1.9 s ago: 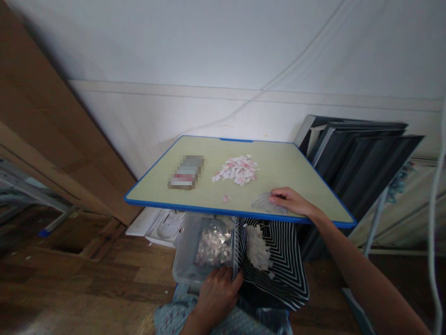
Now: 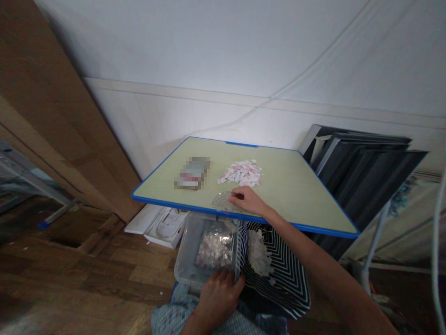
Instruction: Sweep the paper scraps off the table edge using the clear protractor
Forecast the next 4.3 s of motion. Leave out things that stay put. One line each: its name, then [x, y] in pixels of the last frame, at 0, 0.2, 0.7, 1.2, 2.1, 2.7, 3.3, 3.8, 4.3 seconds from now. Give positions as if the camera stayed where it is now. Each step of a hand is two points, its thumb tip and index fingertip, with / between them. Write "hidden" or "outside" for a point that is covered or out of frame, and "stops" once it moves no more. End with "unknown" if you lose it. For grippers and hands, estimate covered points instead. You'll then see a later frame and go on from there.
clear plastic protractor: [227, 201] [226, 202] [226, 202] [228, 196] [279, 175] [271, 179] [270, 184] [262, 192] [268, 182]
right hand: [227, 198]/[239, 203] [227, 199]/[237, 203] [226, 199]/[237, 204] [230, 192]/[239, 199] [282, 168]/[278, 170] [274, 174]/[278, 181] [272, 178]/[277, 187] [262, 186]/[269, 193] [269, 176]/[271, 185]

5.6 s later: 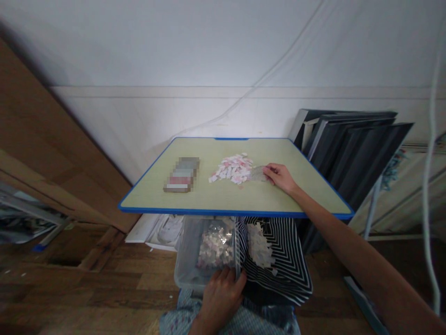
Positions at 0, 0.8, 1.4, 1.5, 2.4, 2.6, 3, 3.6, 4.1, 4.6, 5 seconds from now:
clear plastic protractor: [259, 174] [255, 181] [257, 183] [255, 182] [237, 190] [221, 194] [218, 201] [248, 175] [259, 176] [258, 173] [256, 173]
small pink paper scrap: [242, 196] [242, 196] [242, 196] [242, 196] [228, 194] [218, 202] hidden hidden hidden hidden hidden
right hand: [260, 169]/[266, 176] [256, 176]/[266, 184] [258, 179]/[268, 186] [256, 179]/[267, 186] [238, 184]/[250, 194] [223, 191]/[235, 196] [219, 196]/[233, 200] [251, 169]/[252, 179] [260, 177]/[266, 176] [259, 172]/[262, 173] [257, 173]/[261, 174]

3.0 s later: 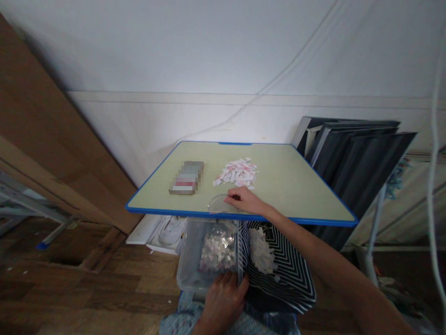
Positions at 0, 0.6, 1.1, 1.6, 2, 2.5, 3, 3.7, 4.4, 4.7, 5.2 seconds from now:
clear plastic protractor: [222, 204] [252, 180] [262, 180] [261, 177] [259, 177] [261, 184] [260, 184] [262, 184] [262, 187] [258, 185] [262, 182]
small white paper scrap: hidden hidden [251, 187] [250, 192] [250, 192] [252, 195] [252, 196] [253, 199] [257, 205] stops
right hand: [223, 200]/[236, 204] [255, 174]/[256, 183] [264, 182]/[270, 181] [263, 177]/[266, 178] [260, 178]/[264, 179] [261, 182]/[266, 183] [261, 183]/[265, 183] [263, 185]/[268, 186] [262, 187]/[266, 187] [259, 185]/[263, 185] [262, 180]/[267, 181]

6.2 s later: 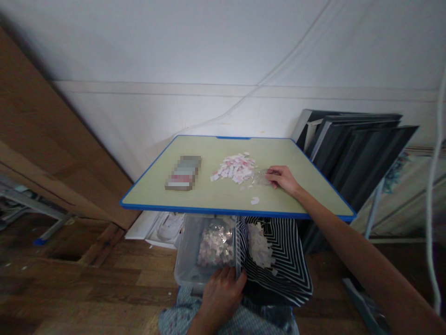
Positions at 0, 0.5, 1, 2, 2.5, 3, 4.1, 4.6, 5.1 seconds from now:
clear plastic protractor: [263, 178] [257, 180] [264, 179] [266, 197] [271, 198] [274, 193] [233, 189] [216, 197] [215, 200]
small white paper scrap: [255, 200] [255, 200] [255, 200] [258, 211] [262, 212] stops
right hand: [263, 176]/[269, 179] [256, 180]/[263, 182] [264, 178]/[269, 179] [265, 197]/[272, 198] [269, 196]/[277, 196] [271, 193]/[279, 193] [232, 188]/[243, 190] [218, 196]/[228, 198] [217, 198]/[226, 202]

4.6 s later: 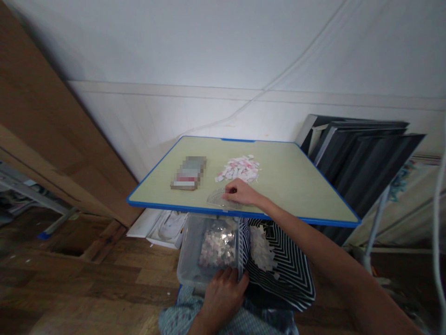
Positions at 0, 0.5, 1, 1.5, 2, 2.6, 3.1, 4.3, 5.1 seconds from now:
clear plastic protractor: [220, 198] [219, 201] [234, 195] [264, 204] [271, 193] [269, 177] [272, 169] [273, 188] [276, 194]
right hand: [222, 197]/[232, 200] [220, 199]/[230, 203] [234, 194]/[244, 198] [264, 202]/[277, 207] [272, 191]/[282, 198] [269, 174]/[273, 179] [273, 167]/[271, 165] [272, 187]/[277, 189] [274, 191]/[277, 194]

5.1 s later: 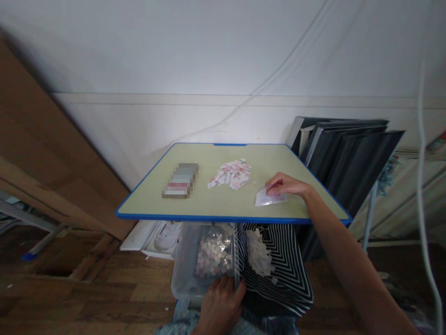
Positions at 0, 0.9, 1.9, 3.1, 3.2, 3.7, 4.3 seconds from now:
clear plastic protractor: [269, 196] [264, 180] [256, 189] [247, 194] [248, 191] [231, 197] [213, 206]
right hand: [267, 194]/[270, 197] [263, 178]/[268, 182] [255, 188]/[263, 192] [247, 194]/[257, 198] [246, 192]/[256, 196] [230, 197]/[240, 200] [213, 205]/[222, 208]

